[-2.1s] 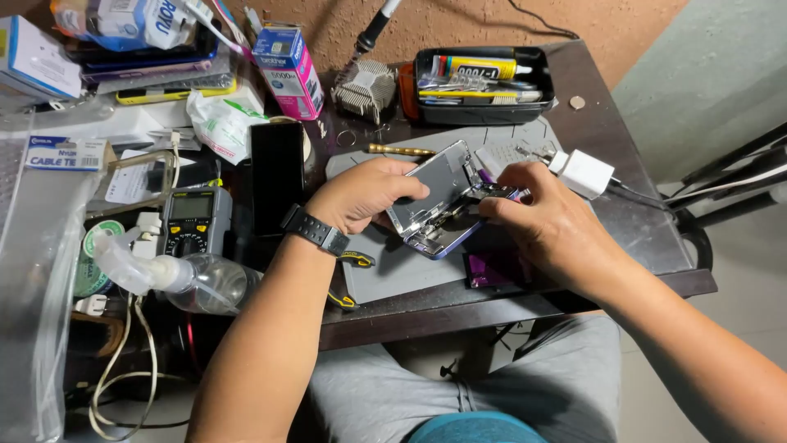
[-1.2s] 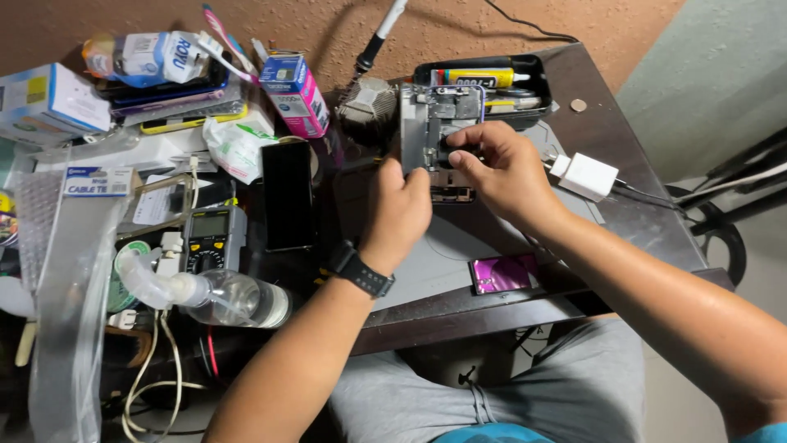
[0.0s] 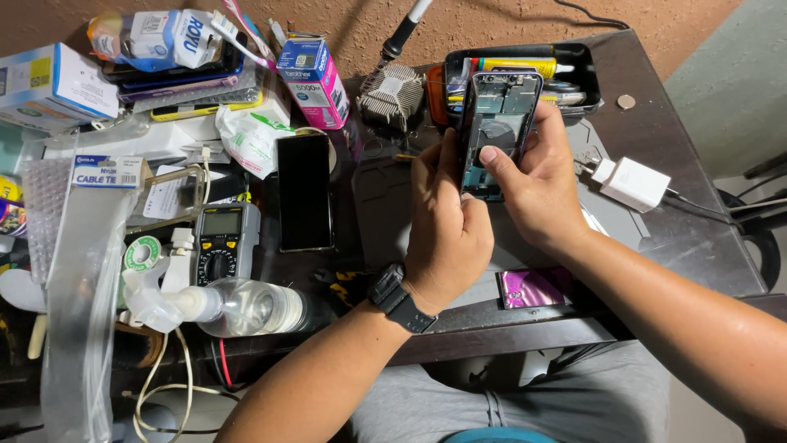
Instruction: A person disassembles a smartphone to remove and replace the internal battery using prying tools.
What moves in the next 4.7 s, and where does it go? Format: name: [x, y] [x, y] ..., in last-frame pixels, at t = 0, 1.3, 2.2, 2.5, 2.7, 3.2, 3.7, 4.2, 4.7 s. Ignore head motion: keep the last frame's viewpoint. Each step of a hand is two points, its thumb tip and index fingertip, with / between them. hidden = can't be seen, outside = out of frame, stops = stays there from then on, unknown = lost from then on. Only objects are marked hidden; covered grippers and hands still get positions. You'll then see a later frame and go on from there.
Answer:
left hand: [463, 203]/[456, 129] [469, 207]/[465, 137] [468, 208]/[467, 137] [470, 207]/[467, 138] [470, 207]/[466, 138] [472, 209]/[469, 140] [471, 213]/[469, 138] [470, 211]/[468, 140] [462, 201]/[463, 133]
right hand: [484, 140]/[514, 100] [483, 152]/[524, 90] [485, 153]/[529, 91] [487, 153]/[527, 95] [486, 155]/[527, 95] [485, 152]/[525, 96] [485, 147]/[522, 97] [484, 152]/[520, 100] [487, 155]/[517, 95]

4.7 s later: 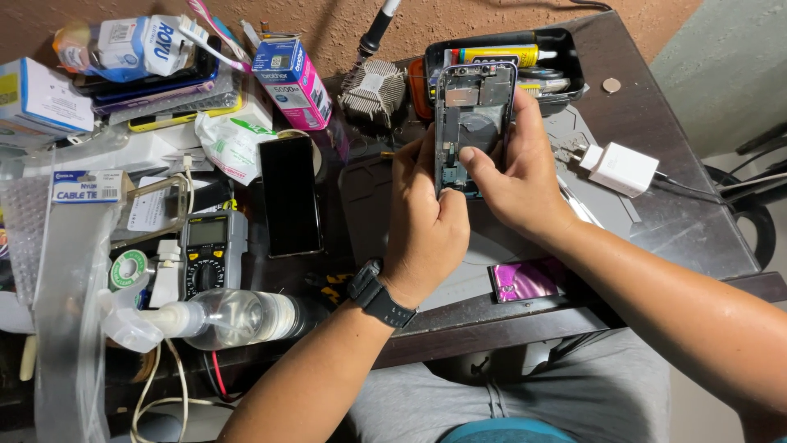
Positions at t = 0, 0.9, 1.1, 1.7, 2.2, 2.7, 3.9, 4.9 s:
opened smartphone with hinged screen: [475, 128] [483, 131] [482, 132] [480, 134] [479, 134] [475, 136] [461, 192] [461, 208]
left hand: [443, 195]/[440, 127] [450, 199]/[448, 127] [447, 196]/[445, 127] [449, 198]/[453, 139] [449, 197]/[459, 144] [446, 196]/[455, 150] [421, 194]/[423, 195] [424, 188]/[458, 172]
right hand: [467, 147]/[493, 84] [469, 147]/[495, 93] [471, 148]/[498, 92] [470, 143]/[495, 93] [470, 144]/[496, 94] [472, 148]/[501, 93] [518, 182]/[514, 153] [509, 238]/[506, 222]

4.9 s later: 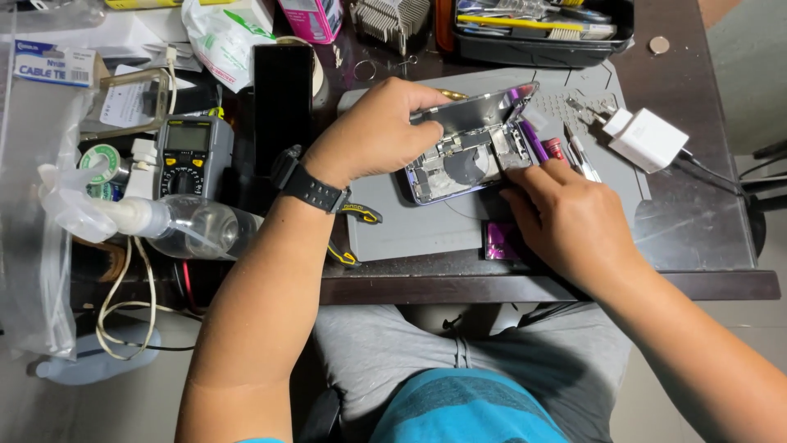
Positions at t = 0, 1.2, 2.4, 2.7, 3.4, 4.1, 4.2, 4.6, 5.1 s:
opened smartphone with hinged screen: [467, 154] [473, 154] [473, 163] [474, 163] stops
phone battery with purple backing: [504, 240] [513, 239] [579, 169] [597, 114] [597, 69] [591, 84] [596, 85] [597, 83] [592, 90]
left hand: [432, 125]/[472, 113] [439, 130]/[469, 116] [438, 138]/[472, 126] [438, 137]/[477, 130] [433, 145]/[469, 127] [435, 145]/[468, 127] [440, 149]/[468, 127] stops
right hand: [512, 196]/[512, 179] [535, 259]/[511, 235] [596, 156]/[581, 151] [613, 96]/[597, 95] [614, 60]/[609, 32] [595, 73]/[583, 53] [587, 69]/[583, 56] [588, 70]/[589, 60] [572, 77]/[580, 71]

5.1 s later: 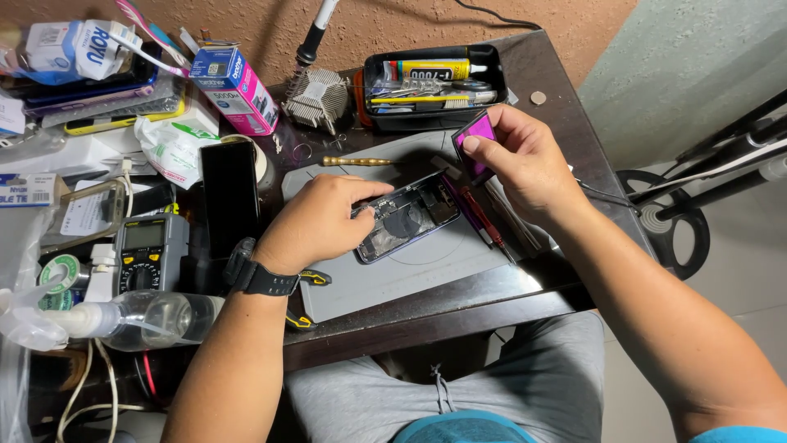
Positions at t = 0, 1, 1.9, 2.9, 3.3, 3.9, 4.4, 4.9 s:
right hand: [459, 140]/[464, 135] [464, 141]/[464, 126] [465, 139]/[469, 135] [475, 130]/[466, 128] [479, 134]/[465, 131] [471, 130]/[455, 119] [466, 132]/[450, 125] [459, 135]/[455, 132]

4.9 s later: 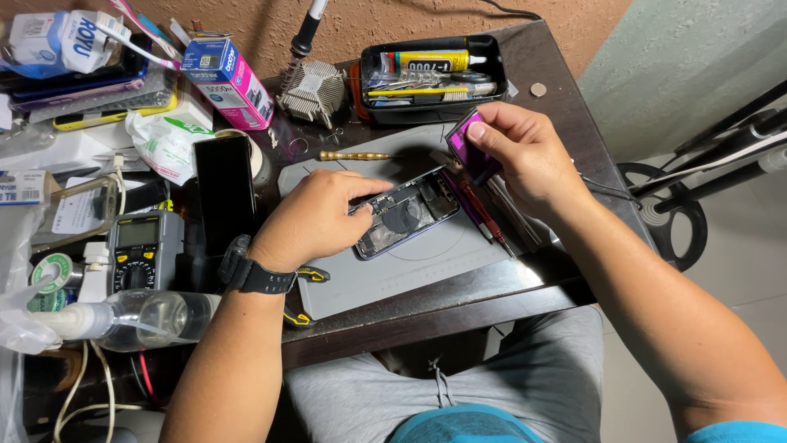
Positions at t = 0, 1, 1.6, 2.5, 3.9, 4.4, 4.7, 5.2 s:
phone battery with purple backing: [473, 146] [472, 144] [480, 147] [498, 137] [507, 152] stops
right hand: [459, 128]/[454, 124] [468, 122]/[462, 123] [474, 126]/[461, 118] [502, 115]/[455, 121] [533, 79]/[442, 137] [536, 79]/[442, 141] stops

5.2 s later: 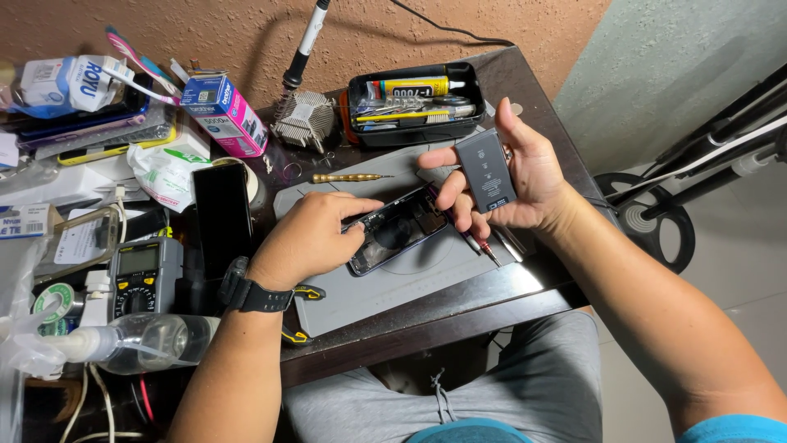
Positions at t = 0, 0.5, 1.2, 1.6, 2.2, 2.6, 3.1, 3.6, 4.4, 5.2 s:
phone battery with purple backing: [486, 171] [485, 170] [485, 166] [479, 167] [462, 156] [457, 153] [463, 152] stops
right hand: [504, 101]/[424, 165] [505, 102]/[422, 166] [508, 99]/[421, 158] [502, 101]/[417, 161] [460, 138]/[453, 128] [452, 146]/[446, 140] [451, 146]/[448, 145] [461, 138]/[460, 139] [464, 135]/[460, 140] [463, 141]/[466, 146]

